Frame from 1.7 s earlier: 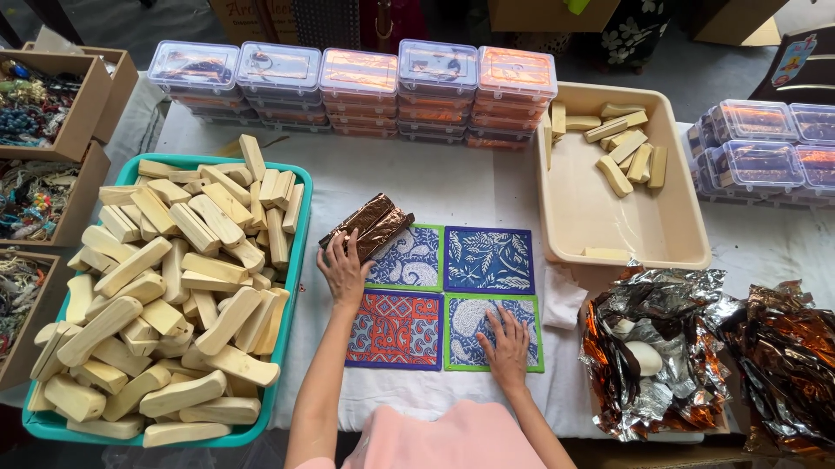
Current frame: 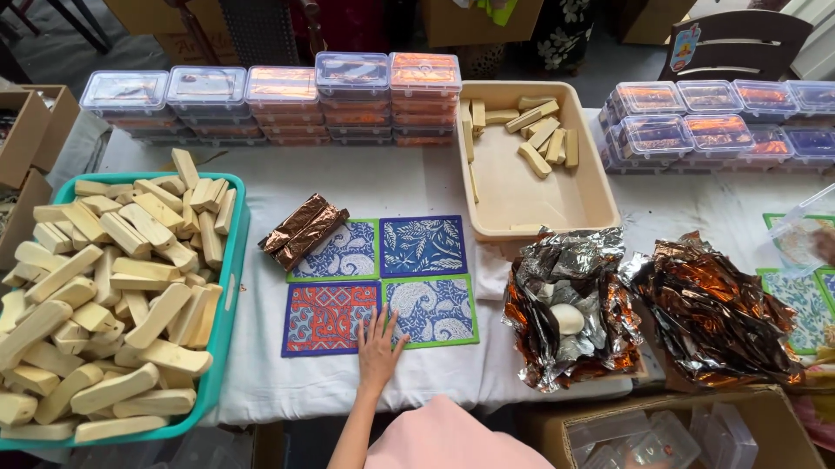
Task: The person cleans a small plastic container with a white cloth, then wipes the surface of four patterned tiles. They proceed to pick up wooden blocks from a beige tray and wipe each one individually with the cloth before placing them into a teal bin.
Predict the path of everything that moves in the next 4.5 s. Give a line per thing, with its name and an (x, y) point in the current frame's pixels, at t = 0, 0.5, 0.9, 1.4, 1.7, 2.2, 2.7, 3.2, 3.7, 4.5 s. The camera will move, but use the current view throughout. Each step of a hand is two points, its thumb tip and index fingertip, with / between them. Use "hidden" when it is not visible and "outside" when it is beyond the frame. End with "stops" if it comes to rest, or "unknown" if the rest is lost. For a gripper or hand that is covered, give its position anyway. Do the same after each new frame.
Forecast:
clear plastic hinged container: hidden hidden hidden outside (566, 448) (384, 314) (378, 306) (377, 302) (371, 296) (369, 290)
left hand: (409, 337)/(396, 309) (408, 340)/(396, 316) (409, 342)/(396, 319) (402, 340)/(394, 318) (395, 357)/(389, 331) (299, 362)/(299, 342) (308, 341)/(307, 325) (365, 341)/(379, 320) (364, 324)/(372, 306) (339, 258)/(325, 254)

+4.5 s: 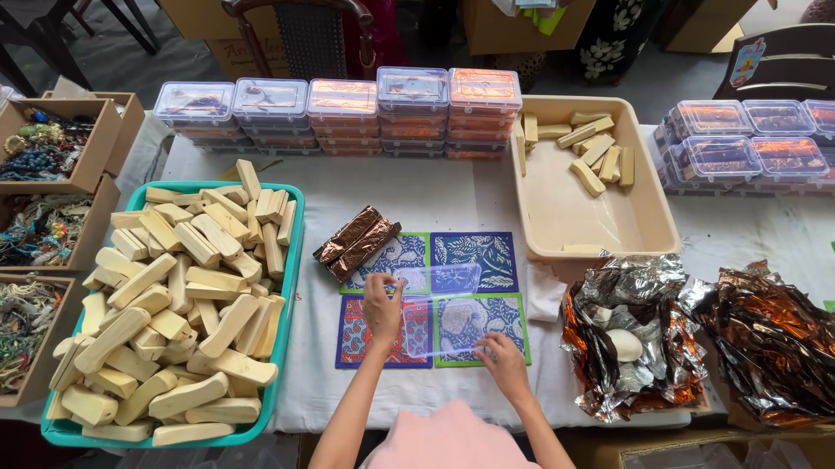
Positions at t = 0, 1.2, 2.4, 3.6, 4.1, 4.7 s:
white cloth: (544, 293) (544, 293) (468, 310) (436, 317) (432, 313) (437, 319)
left hand: (402, 281)/(389, 277) (428, 347)/(411, 315) (442, 304)/(437, 300) (430, 326)/(397, 293) (441, 347)/(405, 300) (435, 345)/(404, 299)
right hand: (477, 352)/(478, 341) (506, 316)/(527, 296) (489, 309)/(488, 301) (458, 321)/(451, 311) (444, 319)/(433, 301) (431, 345)/(421, 335)

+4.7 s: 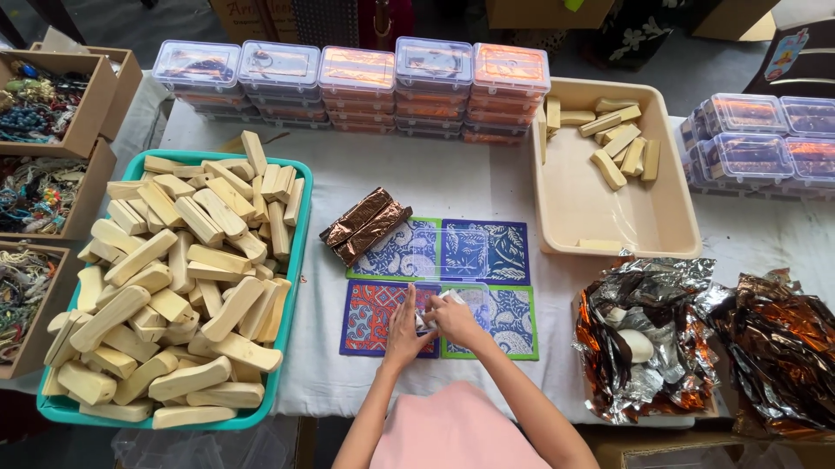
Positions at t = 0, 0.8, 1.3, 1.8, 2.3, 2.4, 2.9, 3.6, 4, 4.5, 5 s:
white cloth: (441, 307) (438, 299) (457, 296) (457, 314) (427, 308) (425, 298) (456, 296) (449, 316) (446, 305) (456, 293) (446, 314)
right hand: (435, 334)/(425, 324) (428, 324)/(424, 321) (460, 316)/(457, 287) (469, 316)/(465, 314) (426, 315)/(420, 311) (426, 302)/(423, 296) (443, 310)/(425, 294) (444, 312)/(456, 327) (417, 313)/(422, 316) (451, 307)/(439, 294) (455, 326)/(449, 320)

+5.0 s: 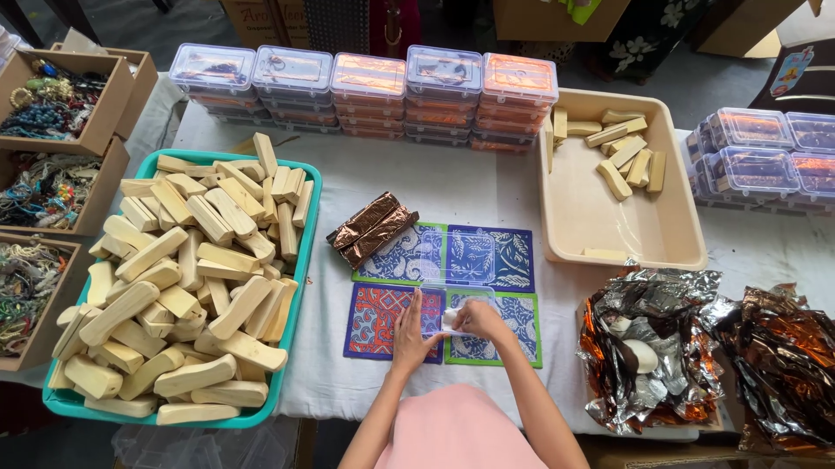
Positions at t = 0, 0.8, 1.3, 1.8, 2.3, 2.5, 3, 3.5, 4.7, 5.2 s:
white cloth: (453, 318) (446, 298) (450, 310) (495, 281) (553, 290) stops
copper foil-wrapped block: (381, 238) (381, 238) (381, 238) (381, 238) (381, 238) (381, 238) (381, 238) (387, 227) (464, 286) (457, 300)
left hand: (450, 336)/(417, 291) (450, 335)/(416, 291) (449, 334)/(415, 291) (448, 335)/(413, 289) (448, 335)/(411, 287) (440, 323)/(401, 279) (388, 241)/(374, 219) (384, 246)/(371, 217) (454, 295)/(446, 275) (436, 292)/(428, 280)
right hand: (462, 330)/(456, 324) (437, 301)/(434, 297) (448, 321)/(456, 315) (506, 276)/(503, 275) (512, 308)/(518, 297) (502, 313)/(506, 302) (500, 332)/(508, 313) (462, 340)/(467, 320) (473, 295)/(473, 298) (473, 303)/(474, 301)

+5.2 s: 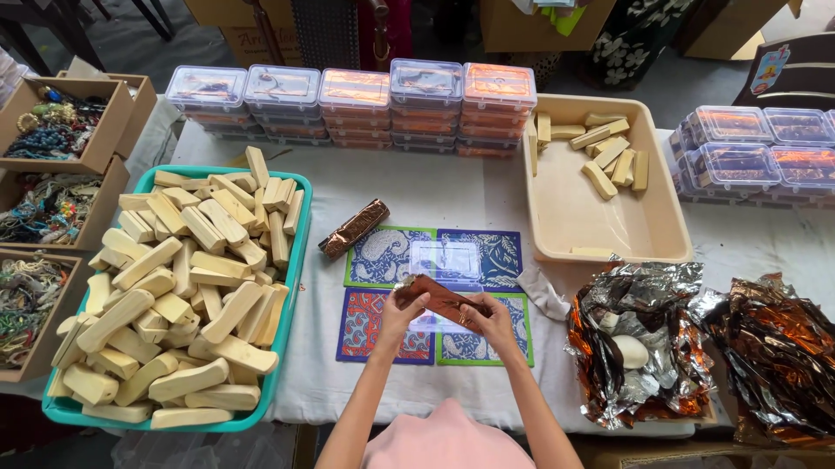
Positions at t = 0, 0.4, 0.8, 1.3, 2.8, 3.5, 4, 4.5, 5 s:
copper foil-wrapped block: (444, 301) (446, 311) (446, 324) (449, 318) (441, 315) stops
left hand: (426, 295)/(419, 284) (428, 307)/(413, 302) (430, 317)/(422, 302) (441, 330)/(440, 305) (434, 312)/(433, 297) (412, 308)/(424, 278) (415, 307)/(412, 305) (430, 302)/(429, 285) (438, 326)/(426, 302)
right hand: (464, 305)/(465, 303) (462, 309)/(464, 303) (458, 318)/(461, 312) (462, 309)/(460, 290) (449, 328)/(447, 299) stops

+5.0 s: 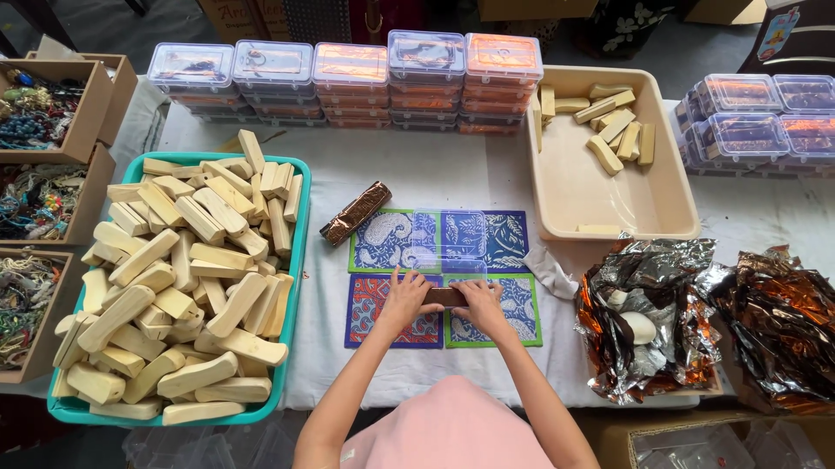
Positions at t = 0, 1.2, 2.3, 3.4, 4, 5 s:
copper foil-wrapped block: (356, 212) (356, 212) (356, 212) (354, 210) (412, 247) (445, 270)
left hand: (442, 309)/(429, 285) (437, 313)/(425, 284) (408, 269)/(401, 255) (357, 224)/(341, 210) (410, 250)/(412, 252) (436, 283)/(436, 264)
right hand: (454, 314)/(451, 285) (452, 310)/(465, 276) (435, 311)/(438, 289) (428, 308)/(432, 278) (437, 288)/(441, 276) (436, 301)/(446, 293)

